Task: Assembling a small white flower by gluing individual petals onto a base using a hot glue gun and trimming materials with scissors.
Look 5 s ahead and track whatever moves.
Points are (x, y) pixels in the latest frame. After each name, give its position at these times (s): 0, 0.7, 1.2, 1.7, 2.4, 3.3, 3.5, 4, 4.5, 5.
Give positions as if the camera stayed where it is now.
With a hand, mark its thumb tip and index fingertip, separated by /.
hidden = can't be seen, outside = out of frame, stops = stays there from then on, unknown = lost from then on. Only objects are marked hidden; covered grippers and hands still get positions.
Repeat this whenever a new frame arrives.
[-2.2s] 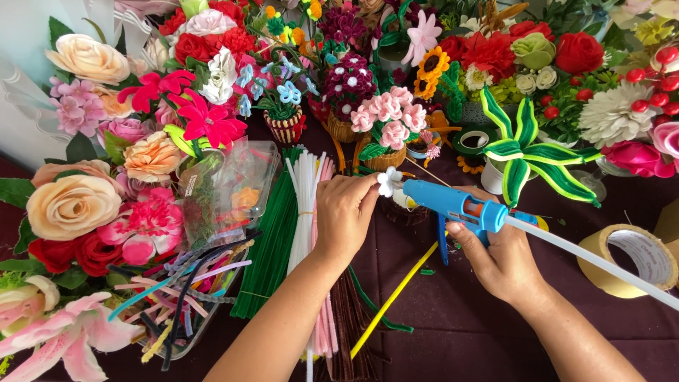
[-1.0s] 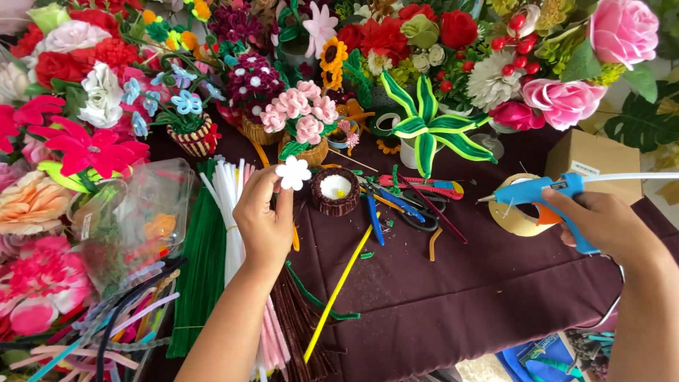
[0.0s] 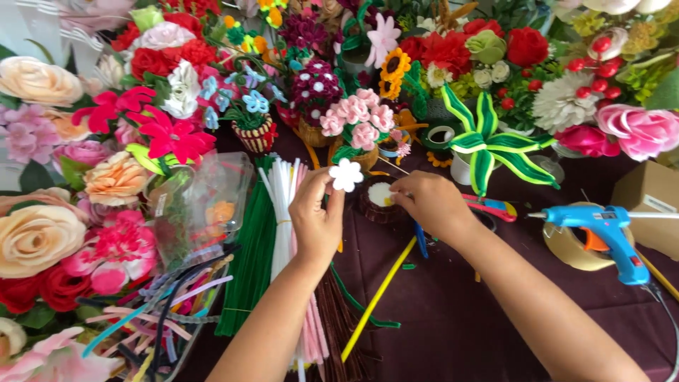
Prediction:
small white flower with green stem: (346, 175) (366, 184) (374, 192) (373, 191) (374, 191) (367, 185) stops
tiny yellow flower center: (388, 199) (393, 173) (373, 191) hidden hidden (367, 185) (365, 184) (367, 186) (372, 191) hidden
left hand: (338, 180)/(341, 177) (358, 187)/(363, 183) (362, 193)/(368, 188) (362, 192)/(369, 189) (366, 193)/(371, 191) (358, 190)/(360, 187) (357, 190)/(359, 187) (359, 189)/(358, 190) (370, 197)/(370, 180) (371, 196)/(369, 184)
right hand: (395, 193)/(393, 189) (398, 172)/(399, 171) (385, 187)/(380, 188) (381, 188)/(380, 190) (382, 187)/(383, 190) (399, 181)/(380, 184) (406, 183)/(378, 187) (383, 177)/(375, 185) (379, 181)/(376, 186) (378, 184)/(372, 188)

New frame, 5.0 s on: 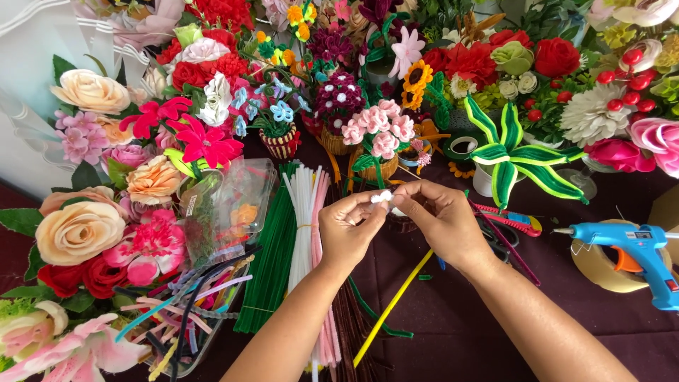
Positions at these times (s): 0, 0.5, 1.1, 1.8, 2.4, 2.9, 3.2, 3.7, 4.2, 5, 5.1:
small white flower with green stem: (383, 197) (385, 199) (380, 196) (383, 196) (387, 194) (396, 203) (396, 204) (396, 205) (398, 202) (397, 201) (389, 196)
tiny yellow flower center: hidden hidden hidden (384, 196) (389, 194) hidden hidden hidden (396, 202) (397, 201) (389, 196)
left hand: (388, 205)/(386, 193) (390, 207)/(389, 194) (382, 201)/(379, 189) (373, 204)/(381, 195) (385, 201)/(380, 195) (388, 205)/(391, 206) (390, 207)/(391, 209) (395, 209)/(392, 211) (391, 210)/(388, 206) (392, 212)/(388, 202) (385, 207)/(384, 198)
right hand: (394, 194)/(388, 197) (396, 195)/(390, 198) (388, 194)/(381, 203) (391, 191)/(388, 202) (402, 193)/(397, 181) (387, 209)/(393, 200) (391, 209)/(389, 198) (394, 217)/(387, 207) (396, 239)/(387, 179) (396, 237)/(395, 180) (402, 224)/(405, 188)

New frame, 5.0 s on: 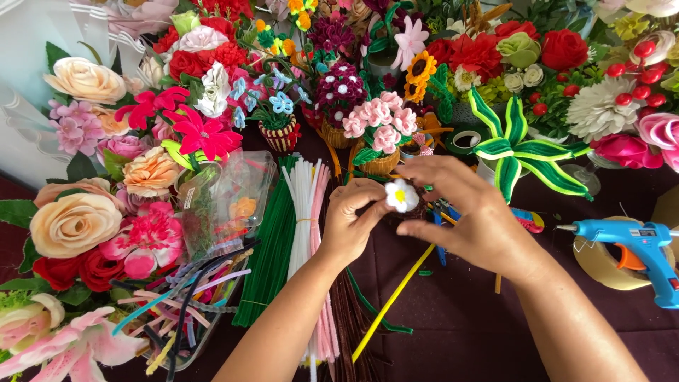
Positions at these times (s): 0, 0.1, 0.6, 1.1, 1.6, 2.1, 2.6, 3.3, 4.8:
small white flower with green stem: (400, 195) (391, 190) (389, 189) (390, 189) (389, 186) (391, 189) (394, 191) (382, 189) (388, 202)
tiny yellow flower center: (400, 195) (391, 190) (390, 187) (391, 186) (390, 186) (392, 189) (388, 188) (383, 188) (388, 202)
left hand: (394, 206)/(391, 196) (387, 201)/(386, 192) (395, 199)/(396, 201) (394, 197)/(396, 202) (390, 196)/(388, 199) (390, 196)/(386, 201) (390, 202)/(391, 211) (386, 199)/(380, 192) (388, 201)/(381, 201)
right hand: (399, 232)/(398, 174) (405, 219)/(409, 182) (403, 184)/(413, 195) (403, 184)/(409, 193) (406, 190)/(406, 192) (402, 197)/(402, 197) (403, 195)/(402, 197) (377, 212)/(379, 214) (391, 209)/(380, 213)

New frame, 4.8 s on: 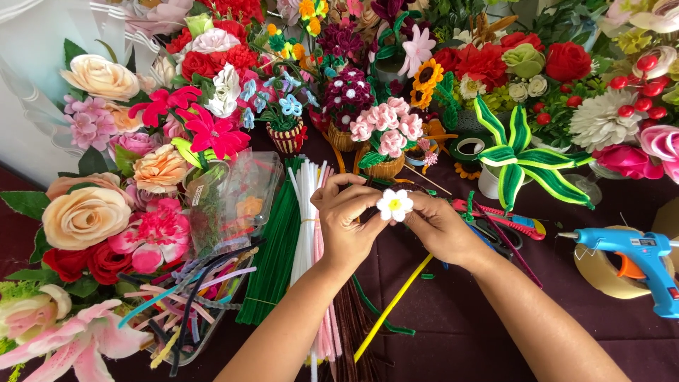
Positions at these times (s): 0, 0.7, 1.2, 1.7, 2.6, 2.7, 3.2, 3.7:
small white flower with green stem: (395, 205) (386, 190) (380, 182) (367, 171) (351, 164) (355, 165) (387, 181) (389, 178)
tiny yellow flower center: (395, 205) (385, 190) (379, 180) (364, 165) (344, 161) (350, 162) hidden hidden
left hand: (395, 204)/(388, 204) (387, 194)/(388, 200) (385, 191)/(382, 185) (369, 177)/(386, 180) (358, 171)/(364, 159) (365, 171)/(372, 163) (337, 164)/(353, 166) (327, 161)/(342, 171)
right hand: (397, 212)/(386, 215) (391, 209)/(388, 216) (384, 207)/(383, 207) (378, 219)/(375, 216) (383, 219)/(380, 203) (381, 215)/(377, 209) (427, 203)/(429, 195) (355, 272)/(345, 273)

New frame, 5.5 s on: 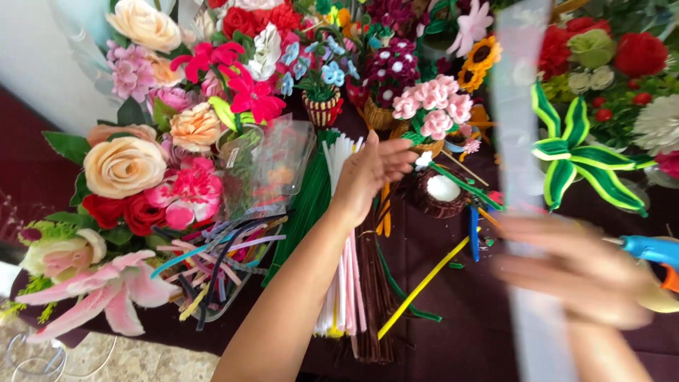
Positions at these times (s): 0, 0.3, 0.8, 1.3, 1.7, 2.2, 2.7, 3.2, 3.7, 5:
white pipe cleaner: (523, 186) (408, 175) (402, 143) (409, 143) (402, 142) (389, 141) (385, 141) (385, 141) (374, 138) (431, 162)
left hand: (374, 140)/(406, 145) (411, 158)/(420, 139) (409, 159)/(418, 145) (417, 162)/(423, 150) (411, 157)/(420, 149) (400, 153)/(407, 144) (395, 151)/(402, 143) (396, 152)/(403, 142) (386, 148)/(390, 137) (427, 174)/(434, 166)
right hand: (541, 288)/(519, 243) (404, 246)/(389, 246) (408, 206)/(405, 207) (412, 199)/(409, 202) (411, 200)/(411, 205) (411, 196)/(411, 208) (414, 197)/(410, 203) (415, 202)/(410, 202) (411, 200)/(419, 180) (472, 171)/(461, 157)

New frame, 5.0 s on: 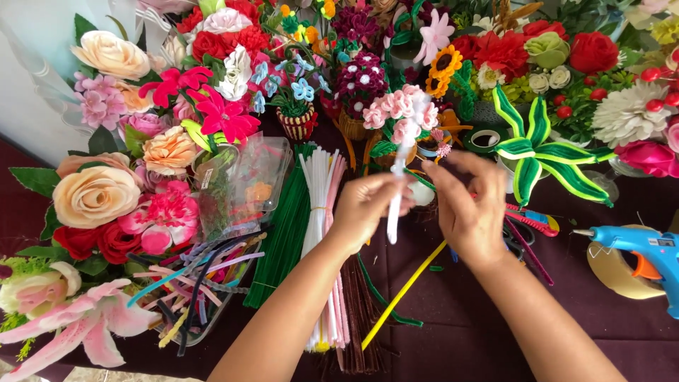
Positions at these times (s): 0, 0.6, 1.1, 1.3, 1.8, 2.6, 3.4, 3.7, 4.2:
white pipe cleaner: (401, 170) (399, 195) (398, 202) (397, 201) (396, 200) (388, 200) (401, 214) (404, 216) (382, 183)
left hand: (398, 181)/(405, 173) (397, 182)/(403, 175) (396, 177)/(400, 168) (393, 176)/(398, 165) (393, 176)/(402, 161) (393, 175)/(397, 158) (417, 201)/(416, 164) (418, 203)/(425, 195) (385, 167)/(391, 156)
right hand: (438, 176)/(426, 163) (411, 196)/(412, 175) (395, 205)/(406, 176) (393, 204)/(401, 184) (393, 200)/(399, 185) (407, 190)/(403, 186) (418, 195)/(409, 187) (422, 185)/(416, 181) (393, 206)/(386, 227)

